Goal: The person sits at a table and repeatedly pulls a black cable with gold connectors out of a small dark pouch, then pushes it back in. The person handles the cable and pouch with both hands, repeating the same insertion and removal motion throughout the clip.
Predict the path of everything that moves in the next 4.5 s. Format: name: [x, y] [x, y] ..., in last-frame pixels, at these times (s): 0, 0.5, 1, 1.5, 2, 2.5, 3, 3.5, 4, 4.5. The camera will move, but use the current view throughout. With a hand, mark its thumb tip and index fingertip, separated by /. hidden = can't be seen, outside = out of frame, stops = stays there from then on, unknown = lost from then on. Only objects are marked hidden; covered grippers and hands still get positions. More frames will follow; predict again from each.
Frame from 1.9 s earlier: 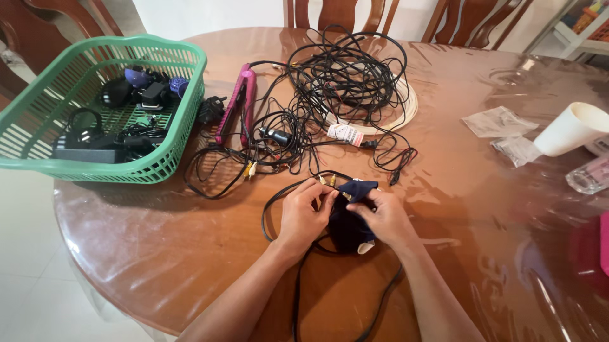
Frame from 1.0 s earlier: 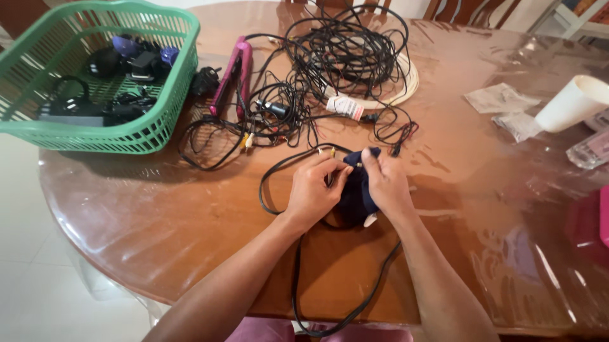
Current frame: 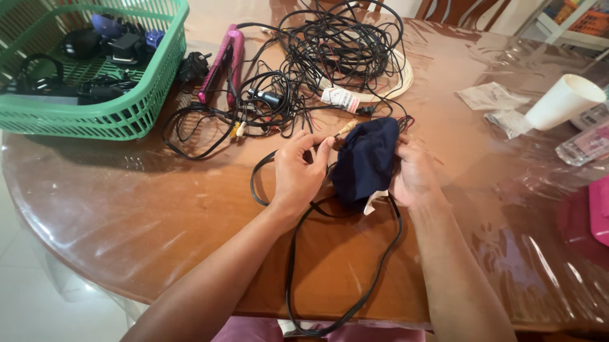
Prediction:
dark navy cloth pouch with white edge: [365, 163] [361, 174] [369, 165] [356, 184] [349, 184] stops
black cable with gold connectors: [296, 230] [299, 243] [296, 248] [296, 232] stops
left hand: [330, 141]/[328, 143] [351, 158]/[352, 151] [354, 163]/[355, 156] [348, 147]/[350, 147] [342, 143]/[340, 143] [324, 130]/[334, 125] [322, 129]/[332, 127] [315, 121]/[318, 122] [328, 131]/[340, 132] [327, 127]/[328, 126]
right hand: [387, 141]/[377, 128] [364, 151]/[365, 147] [380, 143]/[372, 137] [358, 151]/[342, 156] [352, 167]/[347, 168] [347, 167]/[334, 161] [347, 159]/[335, 155] [341, 177]/[333, 174] [339, 166]/[330, 166] [351, 170]/[338, 165]

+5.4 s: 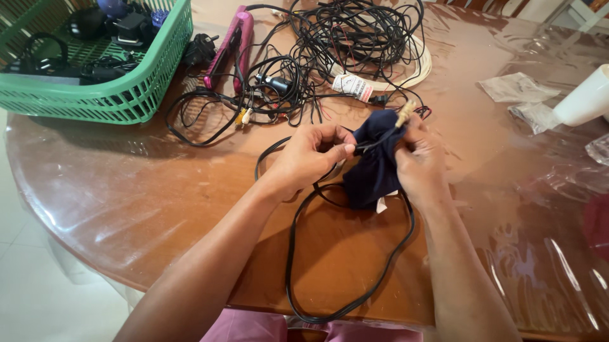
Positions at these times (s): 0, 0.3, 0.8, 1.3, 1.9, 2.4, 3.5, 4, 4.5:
dark navy cloth pouch with white edge: [375, 161] [370, 177] [379, 197] [383, 192] [383, 188] [379, 192] [373, 183] [371, 190] [377, 182]
black cable with gold connectors: [294, 220] [292, 221] [285, 217] [281, 222] [280, 221] [282, 222] [282, 225] stops
left hand: [352, 149]/[352, 151] [355, 154]/[353, 157] [335, 142]/[332, 143] [351, 158]/[348, 160] [342, 150]/[344, 153] [338, 151]/[345, 151] [349, 152]/[356, 150] [339, 142]/[342, 145] [350, 149]/[350, 151]
right hand: [390, 138]/[379, 128] [370, 157]/[361, 148] [371, 167]/[356, 163] [375, 158]/[360, 159] [384, 137]/[367, 149] [368, 155]/[362, 151] [386, 134]/[379, 136] [371, 141]/[362, 145] [396, 130]/[385, 135]

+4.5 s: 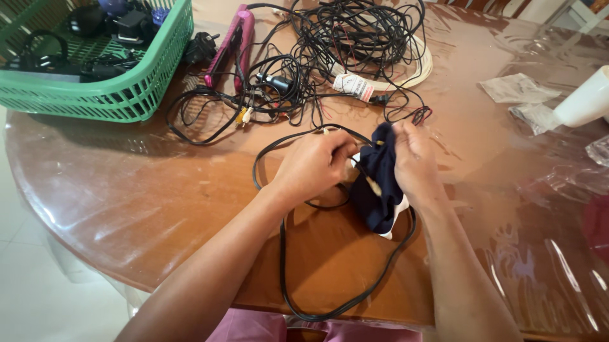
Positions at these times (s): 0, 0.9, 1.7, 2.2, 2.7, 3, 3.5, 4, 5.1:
dark navy cloth pouch with white edge: [378, 181] [371, 189] [372, 188] [368, 185] [377, 184] [366, 188] [370, 188] [365, 192] [366, 196]
left hand: [351, 147]/[351, 149] [352, 147]/[346, 146] [352, 142]/[345, 141] [346, 138]/[339, 139] [358, 150]/[357, 149] [352, 143]/[348, 143] [355, 156]/[362, 151] [346, 140]/[343, 149] [346, 141]/[349, 141]
right hand: [397, 128]/[386, 133] [364, 149]/[359, 143] [371, 139]/[362, 141] [367, 141]/[360, 132] [392, 128]/[376, 137] [366, 144]/[364, 134] [381, 130]/[376, 149] [366, 142]/[364, 145] [362, 140]/[353, 152]

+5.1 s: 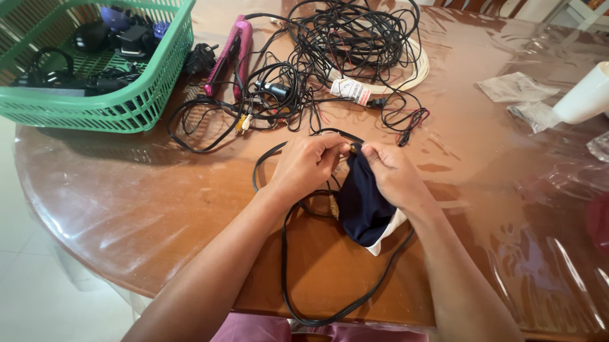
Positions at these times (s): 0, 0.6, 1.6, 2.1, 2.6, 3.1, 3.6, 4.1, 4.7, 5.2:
dark navy cloth pouch with white edge: [364, 199] [366, 201] [371, 202] [366, 203] [366, 199] [364, 200] [372, 200] [369, 202] [370, 202] [380, 185]
left hand: [343, 146]/[346, 146] [355, 158]/[349, 163] [353, 153]/[351, 157] [349, 144]/[352, 158] [351, 144]/[346, 162] [346, 140]/[347, 156] [353, 151]/[350, 159] [353, 150]/[350, 161] [352, 149]/[348, 161] [341, 154]/[341, 160]
right hand: [359, 144]/[350, 157] [369, 146]/[361, 159] [365, 142]/[354, 155] [358, 149]/[356, 157] [359, 145]/[354, 144] [357, 148]/[355, 137] [366, 142]/[361, 146] [362, 139]/[355, 150] [360, 146]/[360, 154] [405, 120]/[401, 135]

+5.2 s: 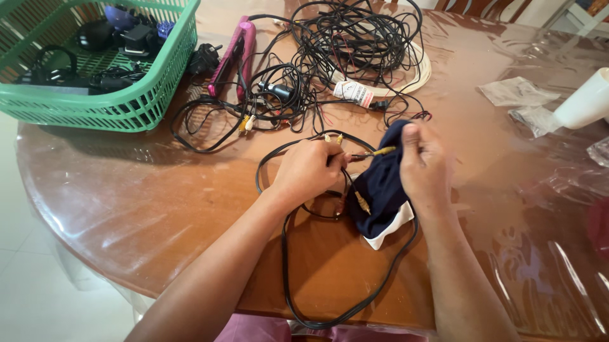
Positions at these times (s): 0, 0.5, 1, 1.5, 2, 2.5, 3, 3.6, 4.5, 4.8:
dark navy cloth pouch with white edge: [383, 186] [371, 203] [372, 202] [378, 195] [377, 197] [377, 195] [376, 200] [377, 198] [377, 197] [383, 186]
left hand: [344, 156]/[344, 161] [347, 157]/[345, 157] [354, 152]/[347, 158] [360, 150]/[354, 161] [363, 163]/[354, 163] [354, 160]/[346, 161] [356, 159]/[347, 160] [349, 154]/[343, 155] stops
right hand: [408, 123]/[403, 137] [356, 159]/[345, 143] [363, 155]/[357, 153] [383, 148]/[378, 142] [379, 160]/[370, 151] [384, 161]/[375, 151] [372, 161]/[369, 155] [378, 160]/[371, 153] [378, 157]/[372, 150] [399, 129]/[400, 126]

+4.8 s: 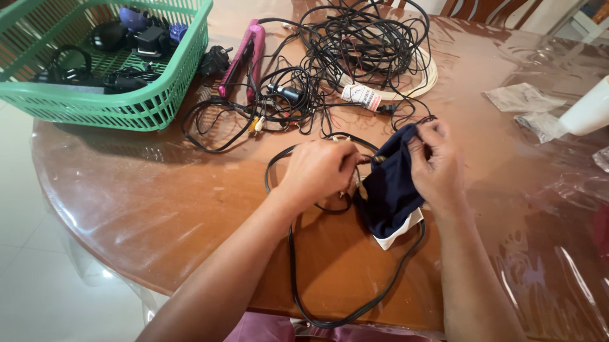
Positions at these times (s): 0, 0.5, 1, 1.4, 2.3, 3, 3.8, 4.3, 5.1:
dark navy cloth pouch with white edge: [392, 188] [384, 203] [386, 200] [387, 206] [390, 207] [390, 203] [390, 205] [387, 206] [390, 200]
black cable with gold connectors: [291, 230] [292, 239] [290, 225] [292, 225] [291, 235] [287, 221] [283, 222] [280, 227] [282, 218]
left hand: [358, 156]/[352, 156] [360, 157]/[357, 156] [359, 154]/[355, 153] [368, 165]/[363, 159] [366, 178]/[366, 170] [357, 165]/[353, 163] [357, 158]/[344, 169] [359, 163]/[344, 172] [351, 155]/[333, 174]
right hand: [409, 133]/[410, 129] [373, 160]/[370, 153] [385, 159]/[377, 154] [380, 166]/[375, 160] [383, 175]/[380, 165] [391, 170]/[389, 164] [386, 170]/[386, 161] [375, 170]/[366, 160] [394, 165]/[389, 156]

